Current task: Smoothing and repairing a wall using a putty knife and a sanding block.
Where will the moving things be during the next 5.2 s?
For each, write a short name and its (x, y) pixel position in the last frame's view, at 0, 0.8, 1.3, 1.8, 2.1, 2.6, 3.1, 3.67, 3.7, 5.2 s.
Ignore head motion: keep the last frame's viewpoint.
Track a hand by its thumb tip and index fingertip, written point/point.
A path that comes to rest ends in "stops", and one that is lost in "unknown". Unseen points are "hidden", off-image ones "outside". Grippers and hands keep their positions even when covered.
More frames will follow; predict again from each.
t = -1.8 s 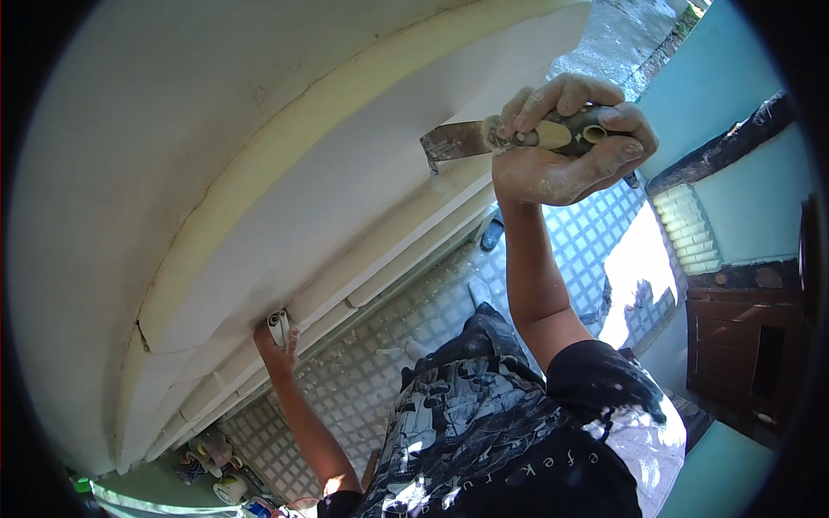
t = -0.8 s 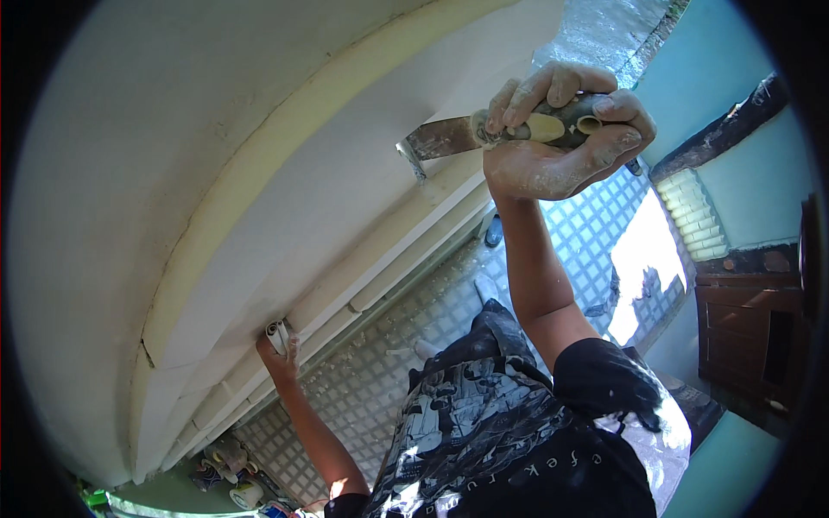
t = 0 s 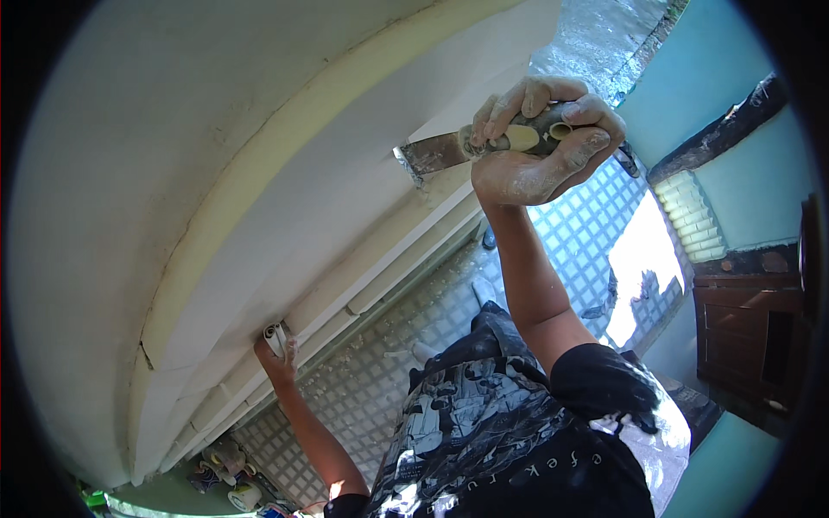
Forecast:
putty knife with gray and yellow handle: (479, 141) (483, 150) (461, 154) (427, 164) (473, 161) (457, 157) (470, 156) (464, 158) (455, 162) (478, 158)
right hand: (576, 142)/(536, 118) (594, 146)/(559, 125) (568, 144)/(537, 121) (486, 146)/(476, 132) (576, 155)/(546, 134) (560, 154)/(530, 133) (547, 142)/(519, 128) (546, 138)/(524, 126) (531, 139)/(512, 129) (504, 115)/(507, 146)

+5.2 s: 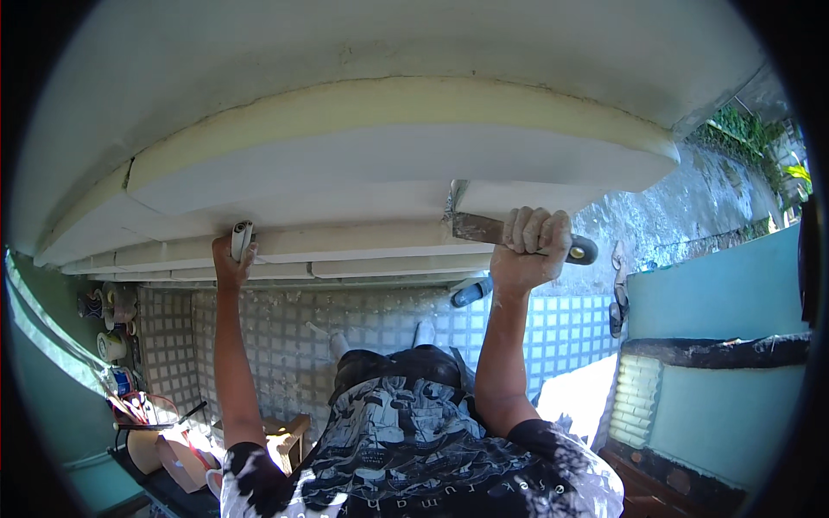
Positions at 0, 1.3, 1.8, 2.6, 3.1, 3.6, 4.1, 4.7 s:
putty knife with gray and yellow handle: (516, 236) (528, 221) (530, 236) (479, 228) (492, 262) (502, 267) (613, 329) (506, 272)
white rolled sandpaper: (241, 240) (248, 243) (256, 245) (263, 245) (265, 247) (269, 246) (270, 252) (250, 260)
left hand: (252, 241)/(243, 252) (261, 246)/(250, 252) (267, 247)/(257, 249) (272, 248)/(260, 246) (275, 250)/(264, 245) (277, 249)/(264, 247) (277, 255)/(264, 246) (268, 251)/(256, 252)
right hand: (561, 220)/(544, 243) (644, 287)/(578, 270) (632, 288)/(571, 271) (567, 237)/(511, 239) (569, 279)/(531, 272) (530, 268)/(520, 266) (625, 317)/(619, 311) (533, 283)/(528, 284)

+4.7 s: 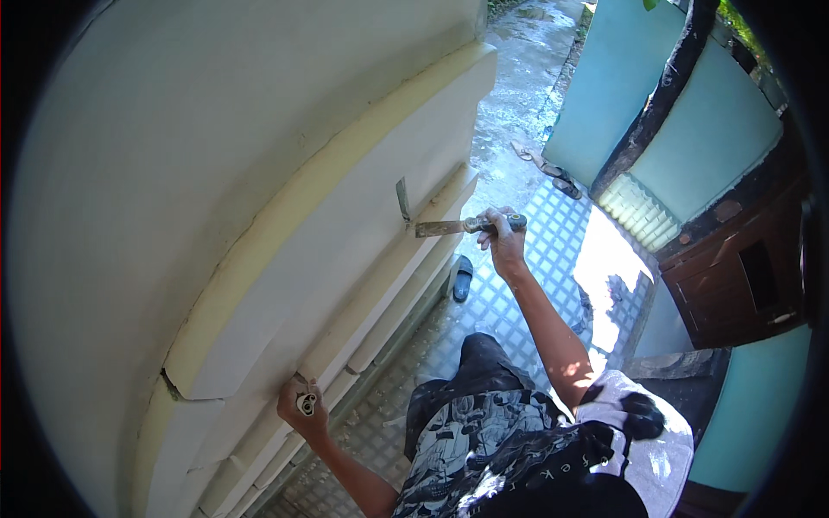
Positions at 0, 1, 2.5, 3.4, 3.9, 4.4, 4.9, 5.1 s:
putty knife with gray and yellow handle: (471, 225) (526, 234) (559, 187) (557, 187) (544, 188) (475, 226) (517, 160) (591, 141)
white rolled sandpaper: (307, 401) (458, 267) hidden (478, 248) (509, 275) (438, 346) (373, 376) (389, 367)
left hand: (313, 382)/(305, 392) (450, 266)/(427, 234) (468, 248)/(457, 240) (493, 216)/(483, 207) (513, 278)/(512, 250) (448, 332)/(445, 336) (389, 367)/(379, 365) (396, 360)/(382, 363)
right hand: (494, 212)/(492, 216) (538, 229)/(538, 231) (578, 182)/(573, 184) (574, 182)/(572, 184) (567, 181)/(563, 182) (502, 200)/(495, 203) (535, 150)/(533, 153) (606, 140)/(603, 141)

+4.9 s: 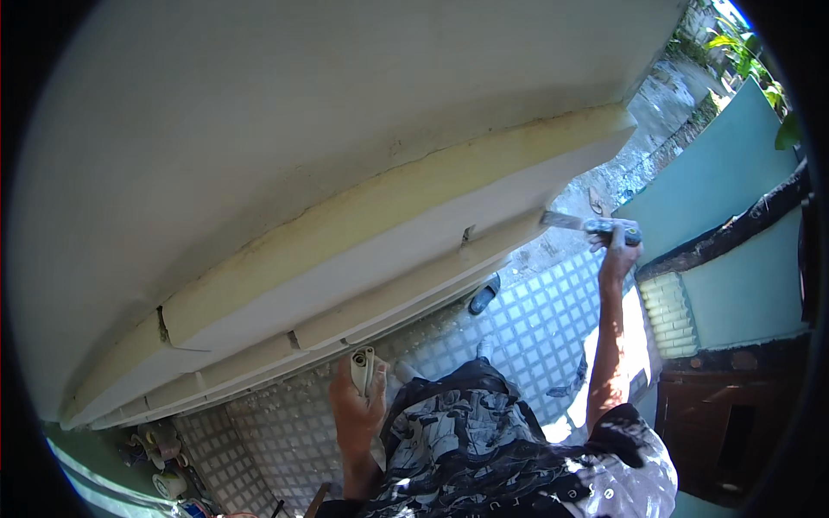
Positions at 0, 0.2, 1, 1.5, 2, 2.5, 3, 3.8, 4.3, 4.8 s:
putty knife with gray and yellow handle: (592, 225) (666, 243) (539, 276) (608, 262) (550, 268) (563, 256) (551, 260) (611, 270) (492, 327) (313, 436)
white rolled sandpaper: (363, 369) (381, 368) (447, 305) (446, 305) (445, 307) (445, 305) (434, 304) (539, 329) (407, 416) (345, 477)
left hand: (382, 368)/(373, 362) (391, 365)/(377, 361) (457, 321)/(444, 295) (456, 320)/(443, 300) (455, 322)/(441, 303) (453, 321)/(440, 301) (443, 311)/(431, 292) (533, 337)/(547, 311) (418, 410)/(403, 403) (349, 476)/(345, 468)
right hand: (612, 225)/(609, 226) (680, 251)/(677, 249) (558, 279)/(554, 275) (603, 252)/(602, 250) (560, 274)/(561, 272) (569, 270)/(574, 267) (571, 265)/(575, 261) (627, 277)/(626, 276) (504, 299)/(503, 303) (292, 408)/(314, 416)

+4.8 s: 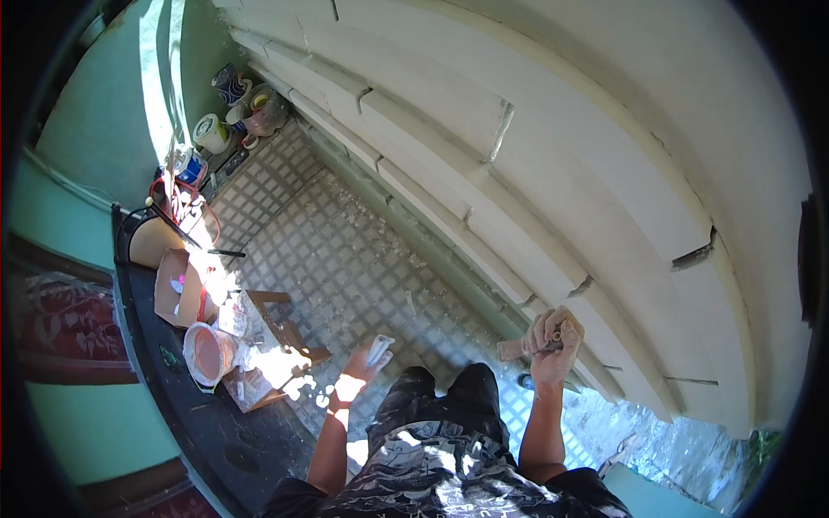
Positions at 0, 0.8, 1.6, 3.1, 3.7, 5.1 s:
putty knife with gray and yellow handle: (532, 344) (528, 135) (499, 144) (493, 124) (512, 133) (498, 135)
white rolled sandpaper: (378, 350) (381, 180) (382, 169) (400, 198) stops
left hand: (384, 355)/(387, 346) (404, 182)/(400, 182) (391, 176)/(396, 164) (407, 199)/(414, 191) stops
right hand: (575, 321)/(552, 337) (544, 200)/(537, 183) (525, 204)/(496, 182) (526, 207)/(495, 170) (560, 191)/(531, 156) (537, 182)/(510, 164)

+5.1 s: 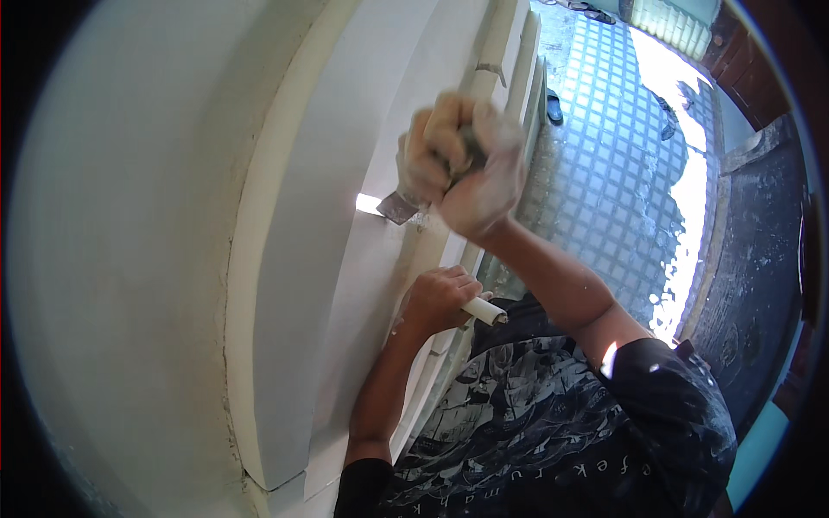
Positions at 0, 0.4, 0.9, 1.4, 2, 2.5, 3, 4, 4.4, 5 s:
putty knife with gray and yellow handle: (421, 190) (430, 200) (433, 202) (400, 178) (420, 203) (407, 216) (512, 227) (598, 362) (550, 344) (462, 392)
white rolled sandpaper: (484, 311) (485, 310) (486, 312) (488, 312) (489, 314) (489, 312) (492, 305) (513, 334) (473, 407) (494, 396)
left hand: (482, 299)/(467, 297) (480, 302)/(470, 297) (481, 302)/(470, 299) (481, 300)/(472, 297) (485, 303)/(474, 299) (481, 304)/(473, 299) (484, 300)/(478, 294) (498, 321)/(489, 318) (479, 396)/(471, 402) (479, 384)/(456, 393)
right hand: (483, 102)/(456, 158) (473, 130)/(457, 179) (459, 161)/(440, 209) (494, 105)/(443, 190) (474, 165)/(461, 220) (480, 194)/(472, 234) (581, 190)/(562, 227) (624, 314)/(622, 319) (554, 339)/(556, 334) (487, 396)/(482, 378)

